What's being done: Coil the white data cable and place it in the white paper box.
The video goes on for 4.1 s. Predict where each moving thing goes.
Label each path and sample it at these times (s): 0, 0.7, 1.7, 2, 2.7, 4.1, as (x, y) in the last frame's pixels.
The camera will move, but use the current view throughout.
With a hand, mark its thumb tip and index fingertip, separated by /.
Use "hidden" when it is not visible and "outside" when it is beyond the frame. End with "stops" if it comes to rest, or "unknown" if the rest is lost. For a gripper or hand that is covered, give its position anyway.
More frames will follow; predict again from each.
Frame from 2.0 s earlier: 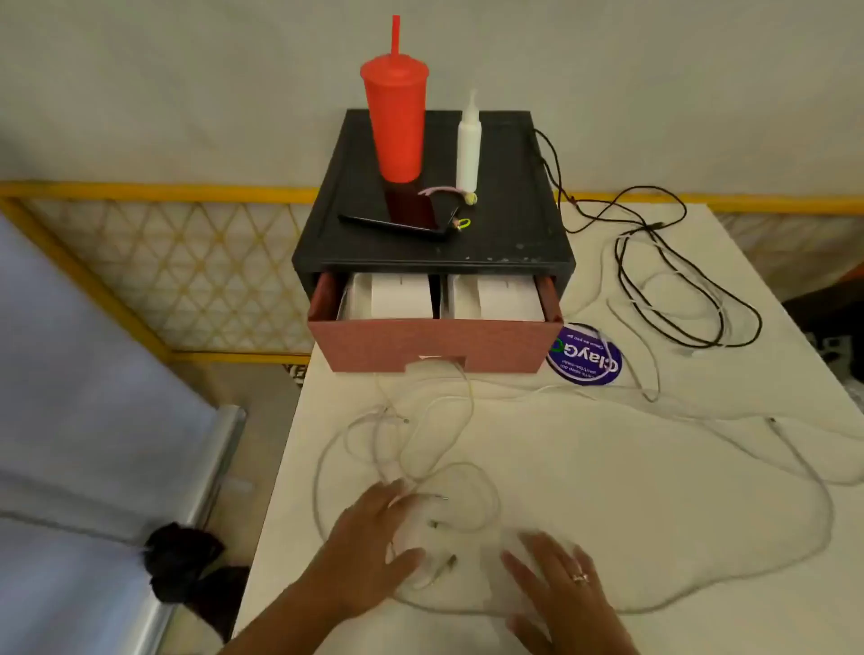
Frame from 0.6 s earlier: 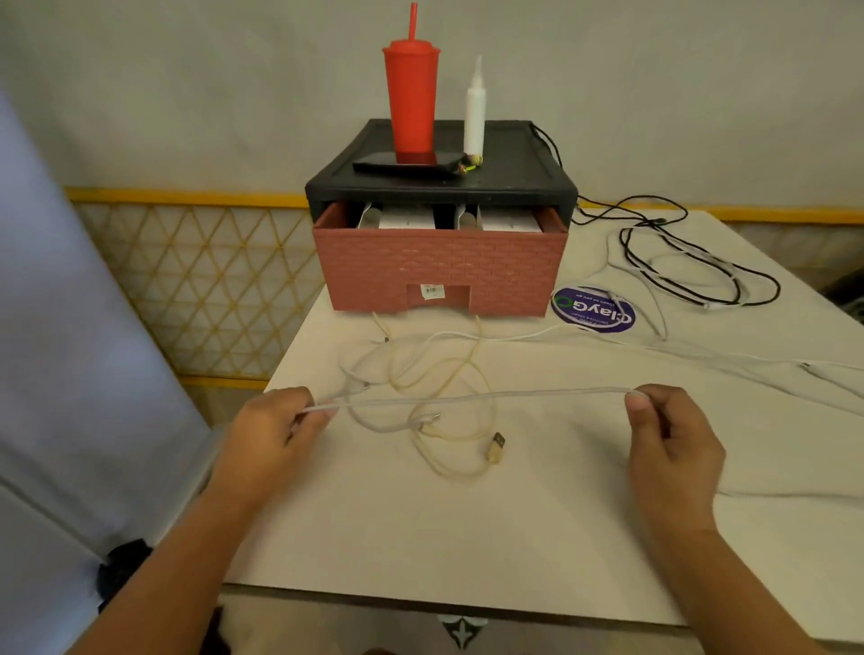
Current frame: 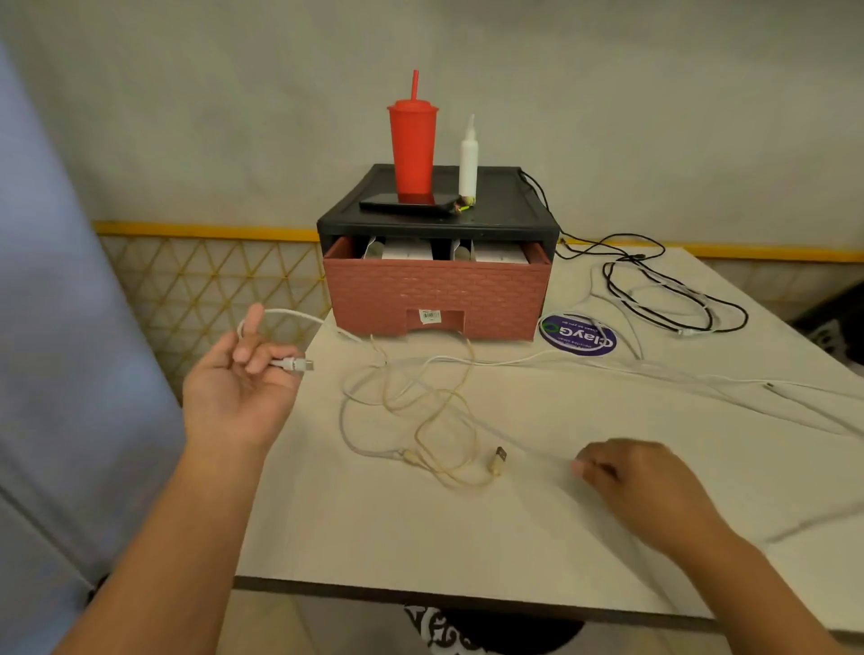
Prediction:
white data cable: (466, 416) (503, 441) (420, 445) (426, 458) (465, 464) (516, 482)
left hand: (251, 322)/(264, 306) (391, 366)/(415, 342) (401, 396)/(365, 423) (389, 373)/(387, 438) (480, 413)/(501, 463) (438, 446)/(484, 433)
right hand: (573, 456)/(569, 468) (652, 526)/(611, 521) (511, 482)/(518, 511) (527, 497)/(545, 534) (501, 532)/(491, 528) (540, 373)/(539, 425)

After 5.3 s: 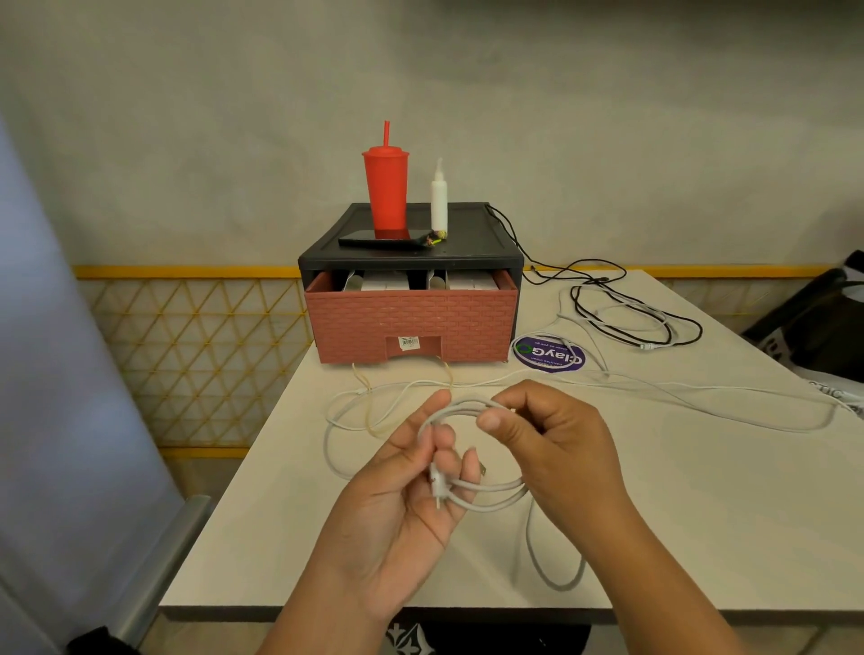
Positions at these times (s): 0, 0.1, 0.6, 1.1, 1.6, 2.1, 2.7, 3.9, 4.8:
white data cable: (483, 473) (487, 475) (495, 480) (511, 510) (462, 460) (364, 369) (468, 450) (460, 442) (469, 441)
left hand: (459, 473)/(463, 398) (462, 446)/(483, 410) (472, 444)/(500, 467) (490, 442)/(528, 478) (433, 414)/(495, 405) (304, 331)/(341, 294) (484, 469)/(497, 468) (432, 403)/(427, 430) (438, 412)/(448, 449)
right hand: (456, 411)/(477, 424) (486, 399)/(486, 424) (492, 358)/(538, 414) (464, 409)/(512, 435) (521, 380)/(533, 431) (462, 490)/(454, 473) (501, 424)/(516, 403) (529, 411)/(509, 411) (462, 498)/(452, 454)

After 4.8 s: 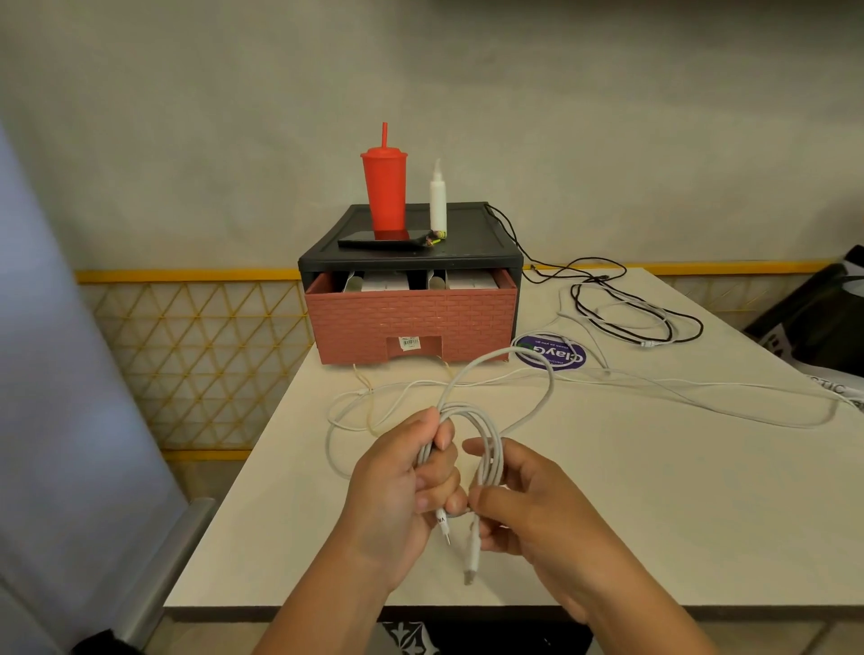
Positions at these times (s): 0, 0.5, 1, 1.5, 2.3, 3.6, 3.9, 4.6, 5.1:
white data cable: (470, 439) (414, 376) (475, 423) (475, 420) (480, 433) (488, 458) (487, 456) (467, 448) (456, 451)
left hand: (438, 411)/(448, 447) (360, 330)/(372, 356) (442, 421)/(461, 404) (457, 396)/(436, 423) (470, 403)/(450, 451) (460, 397)/(485, 428) (455, 375)/(482, 428) (450, 384)/(471, 427) (409, 389)/(425, 428)
right hand: (463, 497)/(453, 453) (550, 545)/(523, 505) (665, 407)/(644, 360) (578, 410)/(594, 360) (468, 462)/(491, 448) (541, 428)/(523, 398) (509, 450)/(490, 410) (476, 461)/(504, 484) (482, 484)/(506, 502)

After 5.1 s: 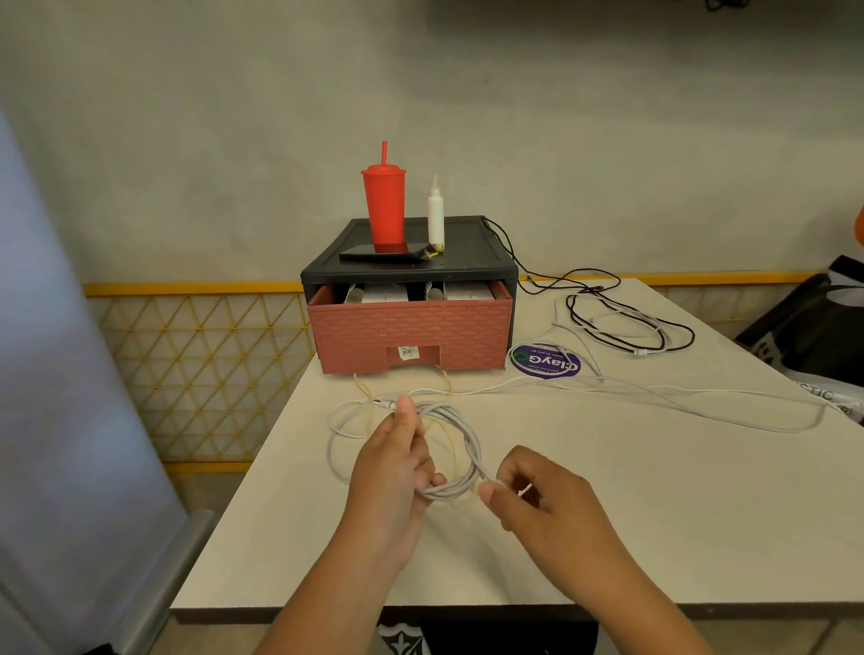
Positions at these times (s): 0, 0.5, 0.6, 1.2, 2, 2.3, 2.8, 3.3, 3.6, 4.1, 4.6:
white data cable: (452, 452) (469, 476) (479, 477) (594, 440) stops
yellow data cable: (371, 405) (371, 405) (371, 405) (371, 405) (371, 405) (371, 405) (439, 484) (496, 479) (554, 336) (665, 342) (549, 424)
long white cable: (607, 392) (607, 392) (607, 392) (607, 392) (607, 392) (458, 403) (486, 404) (507, 410) (519, 407) (527, 403) (519, 406)
left hand: (408, 394)/(423, 432) (436, 422)/(469, 448) (446, 430)/(470, 446) (437, 411)/(439, 402) (459, 451)/(421, 407) (477, 482)/(444, 427) (422, 486)/(399, 429) (370, 446)/(374, 421) (359, 447)/(377, 417) (330, 454)/(379, 438) (359, 430)/(376, 420)
right hand: (477, 485)/(500, 502) (496, 494)/(494, 468) (510, 494)/(506, 467) (623, 449)/(624, 450) (502, 403)/(514, 376) (480, 413)/(487, 382) (515, 442)/(508, 415) (607, 377)/(577, 355) (669, 339)/(634, 318) (692, 349)/(671, 350) (665, 401)/(631, 387)

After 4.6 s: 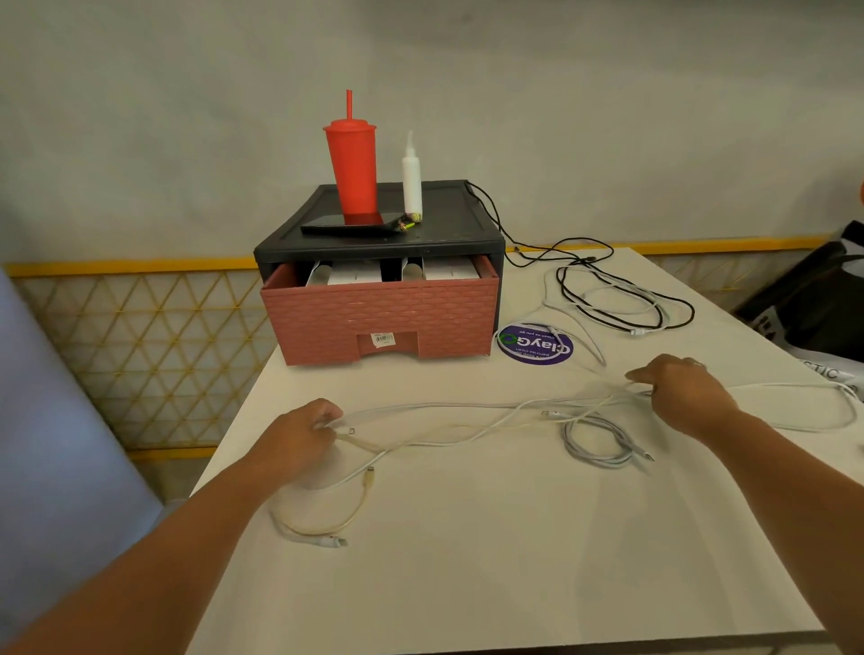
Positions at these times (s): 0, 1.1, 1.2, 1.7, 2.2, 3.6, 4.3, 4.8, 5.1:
white data cable: (599, 440) (599, 440) (599, 440) (599, 440) (599, 440) (599, 440) (599, 440) (582, 435) (593, 470)
yellow data cable: (540, 421) (469, 431) stops
red plastic drawer: (381, 313) (379, 328) (377, 337) (370, 367) (353, 365) stops
white paper box: (441, 270) (441, 270) (441, 270) (441, 270) (441, 270) (465, 349) (444, 437) stops
left hand: (326, 432)/(345, 419) (355, 310)/(381, 332) (352, 318)/(379, 338) (350, 365)/(382, 394) (402, 301)/(413, 311) (343, 279)/(365, 257) (413, 442)/(402, 383) (389, 418)/(388, 375) (390, 415)/(387, 372)
right hand: (668, 389)/(629, 373) (473, 250)/(479, 253) (478, 250)/(483, 255) (464, 263)/(477, 248) (490, 314)/(494, 287) (547, 379)/(538, 331) (495, 473)/(500, 428) (576, 447)/(581, 436) (619, 477)/(587, 469)

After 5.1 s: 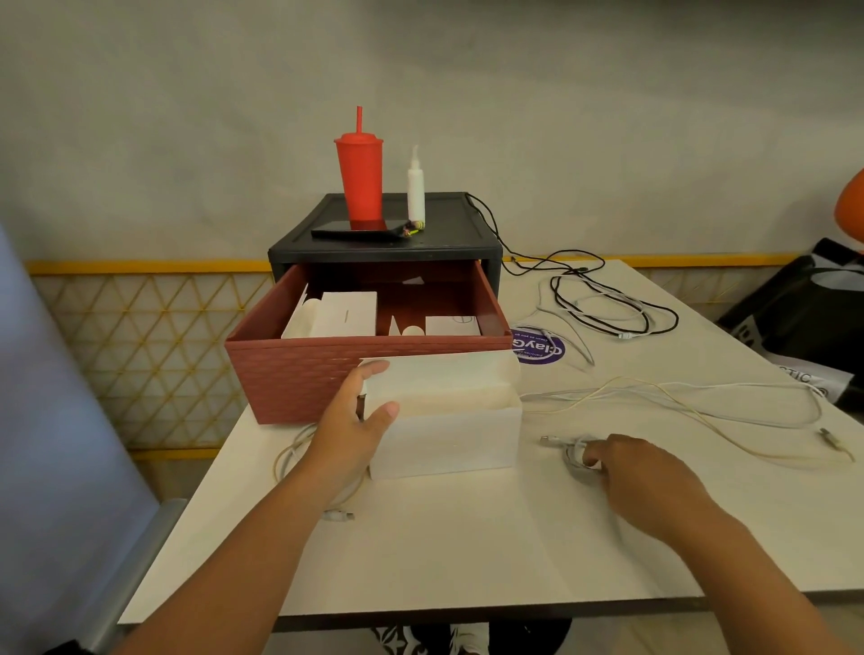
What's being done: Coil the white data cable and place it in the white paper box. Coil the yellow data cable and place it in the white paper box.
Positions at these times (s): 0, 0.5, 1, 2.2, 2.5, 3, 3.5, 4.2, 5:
white data cable: (581, 455) (486, 389) (481, 406) (497, 395) (476, 376) (465, 334) (456, 335) hidden hidden
yellow data cable: (614, 384) (614, 384) (614, 384) (614, 384) (614, 384) (614, 384) (614, 384) (454, 404) (447, 356)
red plastic drawer: (365, 351) (365, 351) (365, 351) (365, 351) (364, 333) (375, 301) stops
white paper box: (443, 416) (442, 421) (440, 419) (434, 412) (412, 394) (413, 352) stops
left hand: (396, 400)/(395, 359) (394, 404)/(395, 363) (398, 403)/(397, 362) (384, 422)/(381, 359) (360, 404)/(353, 345) (368, 358)/(361, 311) (382, 356)/(371, 314) (390, 436)/(388, 422) (319, 380)/(307, 404)
right hand: (604, 461)/(575, 455) (508, 369)/(487, 367) (486, 399)/(471, 395) (549, 363)/(532, 349) (493, 342)/(496, 304) (489, 311)/(498, 313) (485, 306)/(491, 304) (477, 392)/(472, 399) (598, 320)/(590, 313)

